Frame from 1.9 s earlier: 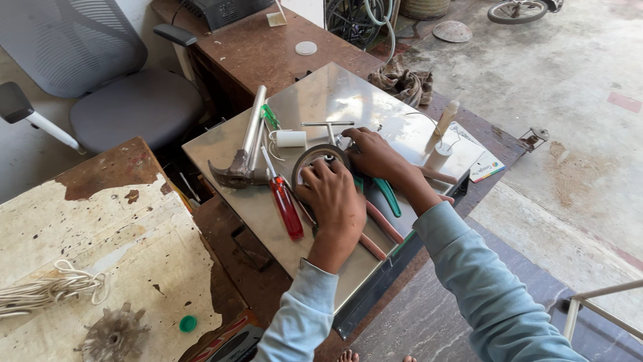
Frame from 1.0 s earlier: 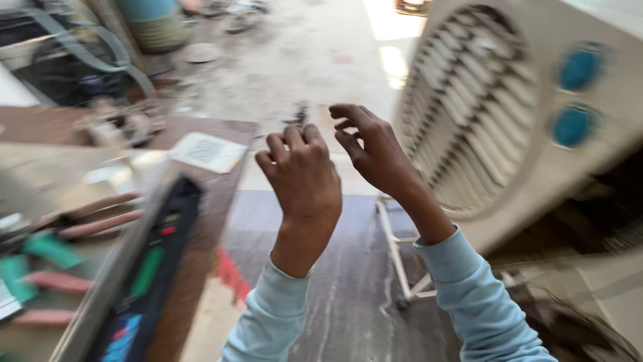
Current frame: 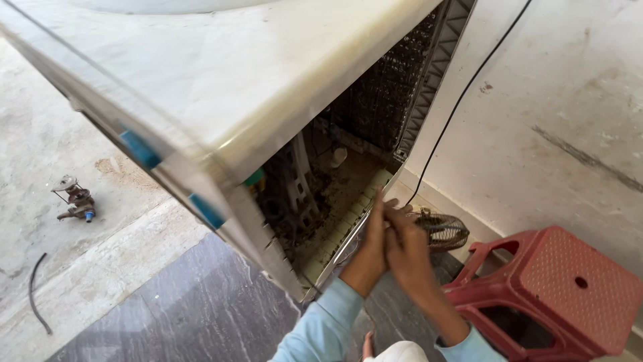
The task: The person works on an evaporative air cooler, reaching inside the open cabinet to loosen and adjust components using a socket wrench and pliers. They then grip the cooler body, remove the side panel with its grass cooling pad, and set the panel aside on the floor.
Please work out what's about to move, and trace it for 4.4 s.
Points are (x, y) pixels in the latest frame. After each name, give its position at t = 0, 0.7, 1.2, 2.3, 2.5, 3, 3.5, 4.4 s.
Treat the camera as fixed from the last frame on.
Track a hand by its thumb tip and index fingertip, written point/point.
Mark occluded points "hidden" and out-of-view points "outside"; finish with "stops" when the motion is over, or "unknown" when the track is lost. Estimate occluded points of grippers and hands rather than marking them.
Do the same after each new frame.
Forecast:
black power cord: (422, 176) (422, 176) (422, 176) (422, 176) (422, 176) (431, 207) (435, 211) (423, 254)
left hand: (380, 190)/(401, 196) (361, 162)/(382, 145) (358, 164)/(334, 147) (345, 198)/(354, 173) (340, 223)/(309, 214) (279, 201)/(210, 215) (269, 202)/(223, 204) (266, 187)/(222, 205)
right hand: (391, 229)/(384, 207) (416, 204)/(385, 173) (379, 143)/(352, 161) (368, 202)/(340, 182) (329, 197)/(314, 185) (293, 224)/(279, 220) (320, 257)/(292, 231) (299, 215)/(273, 199)

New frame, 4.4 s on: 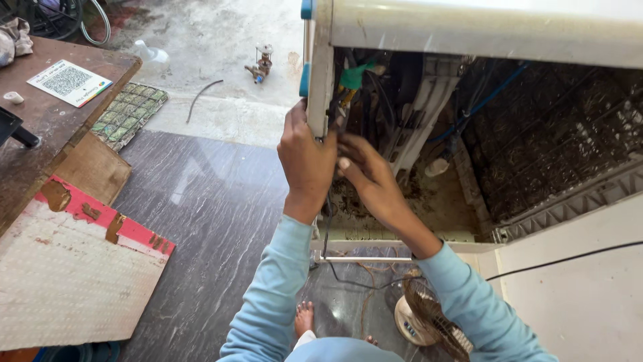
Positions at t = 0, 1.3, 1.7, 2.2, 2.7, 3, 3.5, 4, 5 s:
black power cord: (394, 283) (642, 300) stops
left hand: (341, 118)/(304, 101) (346, 137)/(306, 108) (484, 231)/(490, 198) (605, 304)/(604, 272) (579, 203)/outside (585, 199)/outside (591, 204)/outside (565, 194)/outside (548, 191)/(634, 195)
right hand: (342, 159)/(339, 134) (352, 208)/(344, 174) (488, 199)/(492, 172) (640, 264)/(642, 247) (641, 253)/outside (593, 266)/(640, 222) outside/(632, 232) (606, 246)/(604, 233) (586, 247)/(600, 241)

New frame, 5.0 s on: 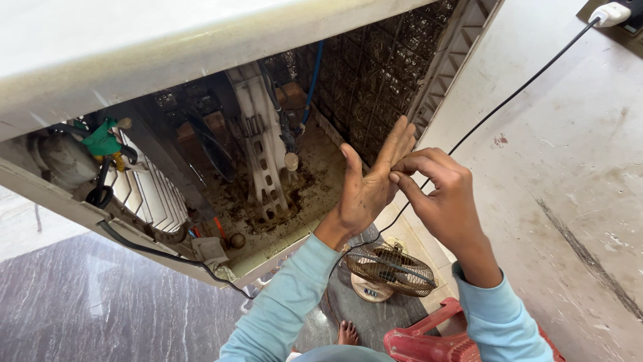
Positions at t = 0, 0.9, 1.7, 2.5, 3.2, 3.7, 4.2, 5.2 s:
left hand: (338, 150)/(404, 119) (334, 146)/(405, 131) (318, 148)/(395, 134) (321, 142)/(389, 133) (321, 144)/(384, 129) (330, 138)/(388, 128) (297, 148)/(344, 137) (20, 54)/(57, 67)
right hand: (393, 176)/(398, 167) (389, 184)/(393, 173) (384, 188)/(387, 179) (377, 182)/(382, 173) (401, 170)/(391, 170) (411, 163)/(403, 175) (330, 200)/(333, 163) (135, 130)/(148, 124)

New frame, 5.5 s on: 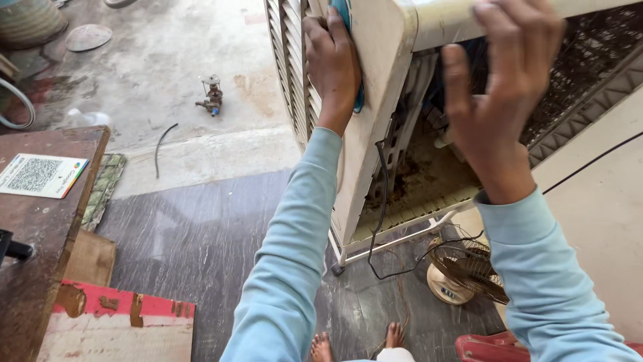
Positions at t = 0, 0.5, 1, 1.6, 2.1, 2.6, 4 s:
blue control knob: (341, 12) (349, 8) (362, 12) (357, 20) (348, 11) (341, 11) (329, 3)
left hand: (330, 14)/(331, 31) (343, 4)/(334, 16) (348, 2)/(346, 16) (350, 9)/(346, 12) (333, 2)/(341, 22) (328, 7)/(334, 18) outside/(322, 16)
right hand: (451, 49)/(473, 15) (387, 27)/outside (368, 25)/outside (390, 31)/outside (385, 30)/outside (381, 54)/outside (533, 25)/outside

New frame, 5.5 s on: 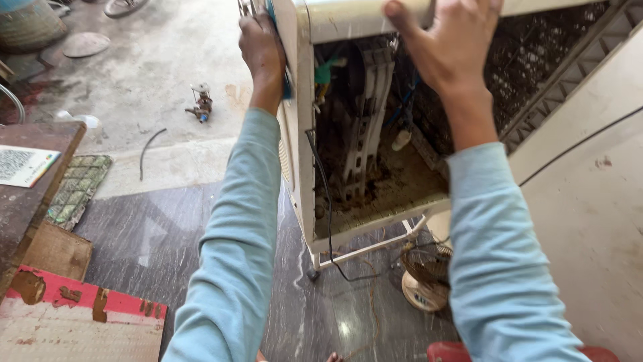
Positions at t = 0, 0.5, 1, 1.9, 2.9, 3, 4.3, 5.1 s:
left hand: (255, 4)/(266, 20) (257, 5)/(265, 19) (258, 4)/(267, 19) (260, 4)/(270, 23) (264, 9)/(266, 4) (264, 8)/(268, 7) outside/(271, 27) (260, 8)/(263, 20)
right hand: (396, 24)/(434, 29) (372, 38)/outside (372, 38)/outside (375, 34)/outside (351, 38)/outside (354, 35)/outside (350, 37)/outside (346, 38)/outside

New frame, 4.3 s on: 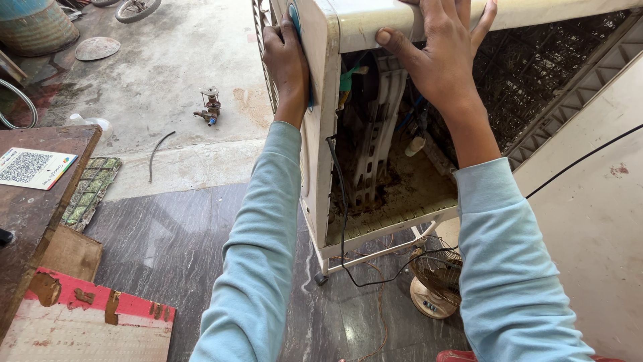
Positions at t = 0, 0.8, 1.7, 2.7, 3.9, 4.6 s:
left hand: (282, 8)/(292, 34) (282, 16)/(285, 27) (282, 9)/(290, 27) (284, 16)/(289, 36) (287, 20)/(290, 10) (283, 18)/(285, 20)
right hand: (377, 45)/outside (373, 46)/(399, 5) stops

